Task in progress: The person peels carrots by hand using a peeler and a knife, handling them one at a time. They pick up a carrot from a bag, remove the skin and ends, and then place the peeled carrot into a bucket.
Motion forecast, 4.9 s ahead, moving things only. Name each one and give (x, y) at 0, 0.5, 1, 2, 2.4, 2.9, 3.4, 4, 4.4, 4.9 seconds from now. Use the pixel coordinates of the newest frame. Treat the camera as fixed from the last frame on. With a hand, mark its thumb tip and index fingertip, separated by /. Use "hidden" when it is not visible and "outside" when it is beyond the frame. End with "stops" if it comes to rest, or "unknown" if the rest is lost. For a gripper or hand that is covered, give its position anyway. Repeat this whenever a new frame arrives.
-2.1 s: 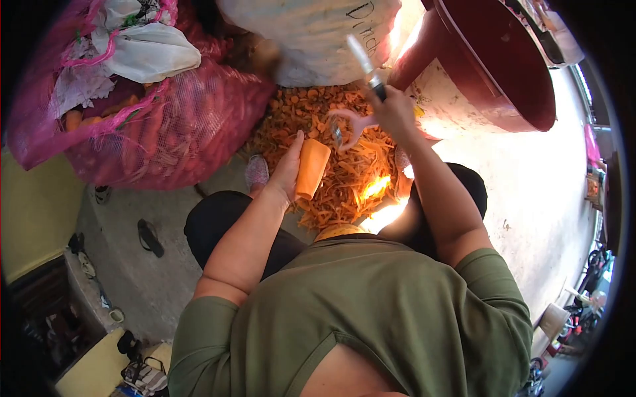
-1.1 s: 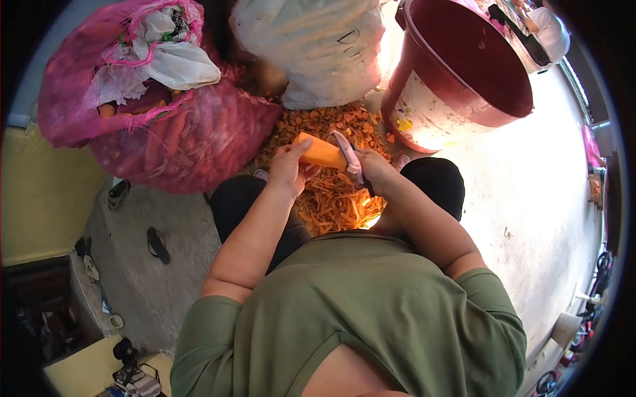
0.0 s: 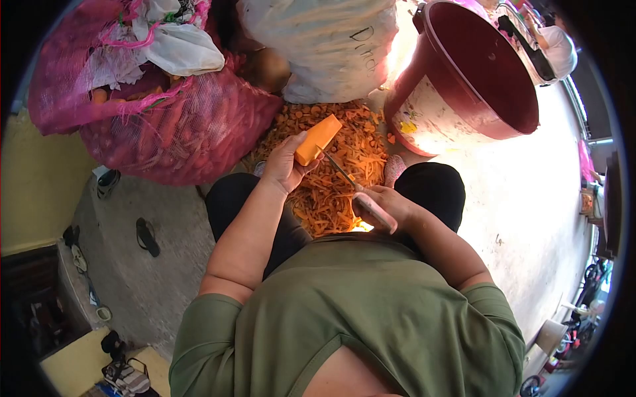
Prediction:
thick peeled carrot: (318, 139) (314, 140) (313, 126) (328, 141) (341, 139) (480, 14) hidden hidden hidden hidden
pink Y-shaped peeler: (374, 211) (349, 223) (371, 185) (355, 172) (345, 200) (343, 204) (344, 210) (341, 204) stops
black-handled knife: (349, 179) (345, 171) (340, 161) (367, 158) (354, 162) (346, 162) (341, 166) (335, 162) stops
left hand: (301, 131)/(307, 137) (308, 133)/(306, 137) (301, 125)/(303, 128) (329, 155)/(316, 130) (339, 152)/(323, 129) (428, 60)/(425, 57) (152, 181)/(152, 185) (151, 81)/(142, 74) (132, 96)/(109, 100) (127, 98)/(109, 103)
right hand: (358, 211)/(353, 204) (349, 186)/(366, 195) (351, 166)/(344, 195) (364, 148)/(360, 163) (350, 171)/(360, 179) (346, 173)/(359, 181) (345, 178)/(359, 186) (340, 174)/(356, 181) (341, 176)/(356, 183) (338, 176)/(352, 184)

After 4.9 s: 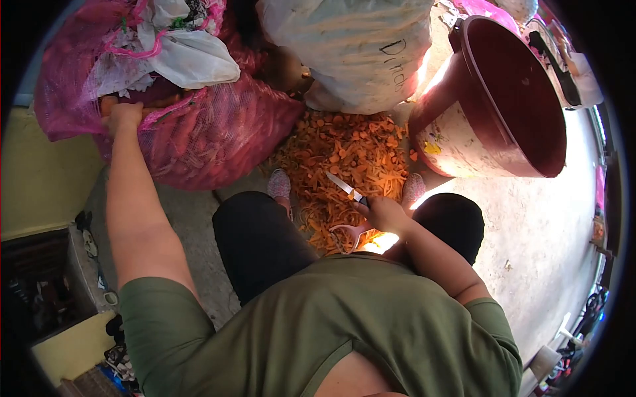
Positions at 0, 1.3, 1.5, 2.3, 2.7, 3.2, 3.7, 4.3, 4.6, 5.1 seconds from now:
long tapered carrot: (108, 104) (346, 208) (353, 218) (379, 220) (371, 219) (377, 218) (375, 219) (365, 208) (355, 189) (348, 179)
pink Y-shaped peeler: (352, 234) (366, 210) (361, 211) (377, 210) (370, 212) (374, 206) (375, 203) (365, 196) (404, 160) (359, 171)
black-handled knife: (351, 192) (377, 172) (380, 172) (388, 189) (381, 189) (388, 187) (389, 186) (383, 187) (431, 163) (374, 164)
blue utility knife: hidden hidden hidden hidden hidden hidden (180, 213) (345, 226) (367, 186) (355, 180)
left hand: (137, 105)/(119, 109) (331, 210)/(339, 202) (341, 223)/(348, 214) (227, 292)/(230, 300) (245, 302)/(250, 311) (243, 308)/(250, 321) (181, 191)/(178, 168) (370, 190)/(377, 200) (359, 172)/(369, 179) (349, 163)/(358, 161)
right hand: (355, 206)/(368, 213) (366, 186)/(363, 192) (366, 188)/(372, 194) (378, 199)/(374, 205) (368, 198)/(366, 204) (376, 194)/(372, 201) (378, 193)/(372, 200) (371, 184)/(366, 195) (424, 157)/(413, 165) (384, 182)/(389, 182)

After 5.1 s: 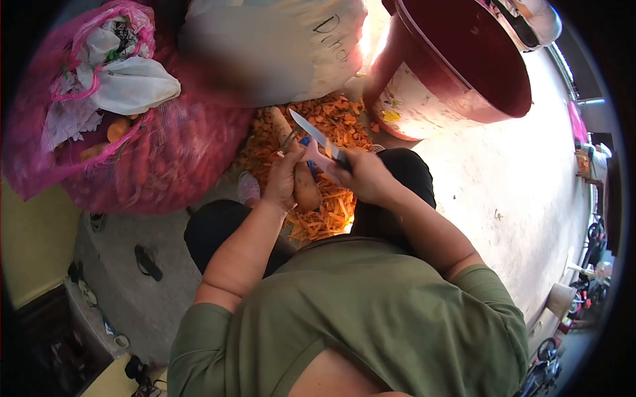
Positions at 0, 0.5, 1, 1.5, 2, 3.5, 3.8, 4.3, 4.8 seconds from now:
long tapered carrot: (297, 164) (281, 170) (290, 166) (285, 170) (290, 163) (273, 150) (279, 151) (281, 151) (289, 157)
pink Y-shaped peeler: (311, 154) (297, 156) (309, 155) (297, 147) (311, 127) (305, 132) (311, 130) (310, 129) (295, 143)
blue utility knife: (310, 164) (297, 186) (307, 184) (299, 184) (306, 168) (293, 154) (297, 152) (300, 152) (309, 169)
left hand: (299, 148)/(309, 144) (281, 148)/(287, 150) (293, 148)/(298, 149) (287, 149)/(294, 148) (299, 160)/(302, 151) (286, 143)/(284, 131) (292, 144)/(293, 136) (292, 142)/(296, 136) (301, 148)/(306, 143)
right hand: (338, 159)/(345, 157) (417, 204)/(422, 204) (414, 127)/(416, 125) (313, 160)/(315, 153) (306, 158)/(313, 162) (306, 161)/(302, 157) (306, 154)/(304, 152) (306, 149)/(309, 153) (305, 151)/(302, 154)

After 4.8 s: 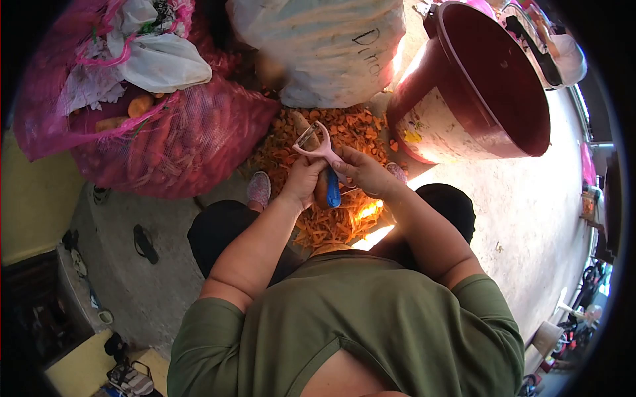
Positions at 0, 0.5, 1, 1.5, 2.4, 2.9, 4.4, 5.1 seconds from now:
long tapered carrot: (314, 164) (305, 159) (300, 161) (306, 162) (327, 174) (341, 182) (322, 194) (326, 228)
pink Y-shaped peeler: (323, 151) (324, 159) (320, 159) (325, 162) (330, 155) (336, 159) (361, 158) (338, 210)
blue utility knife: (332, 179) (346, 177) (362, 146) (354, 144) (350, 141) (350, 138) (388, 122) (337, 161)
left hand: (328, 157)/(332, 152) (313, 146)/(314, 144) (310, 144)/(308, 145) (315, 144)/(314, 143) (325, 152)/(340, 165) (332, 156)/(354, 170) (319, 177)/(332, 185) (330, 203)/(342, 205)
right hand: (332, 160)/(327, 163) (335, 168)/(333, 159) (355, 146)/(353, 135) (351, 143)/(342, 147) (348, 141)/(348, 151) (347, 141)/(352, 144) (382, 125)/(385, 140) (340, 186)/(356, 186)

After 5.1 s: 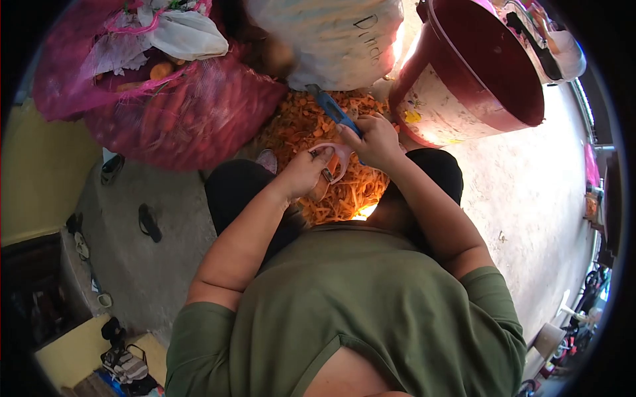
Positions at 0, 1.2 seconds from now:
long tapered carrot: (326, 174) (315, 144)
pink Y-shaped peeler: (338, 157) (364, 113)
blue utility knife: (336, 112) (370, 74)
left hand: (330, 147)/(342, 155) (307, 135)/(321, 136)
right hand: (339, 131)/(354, 137) (365, 85)/(379, 96)

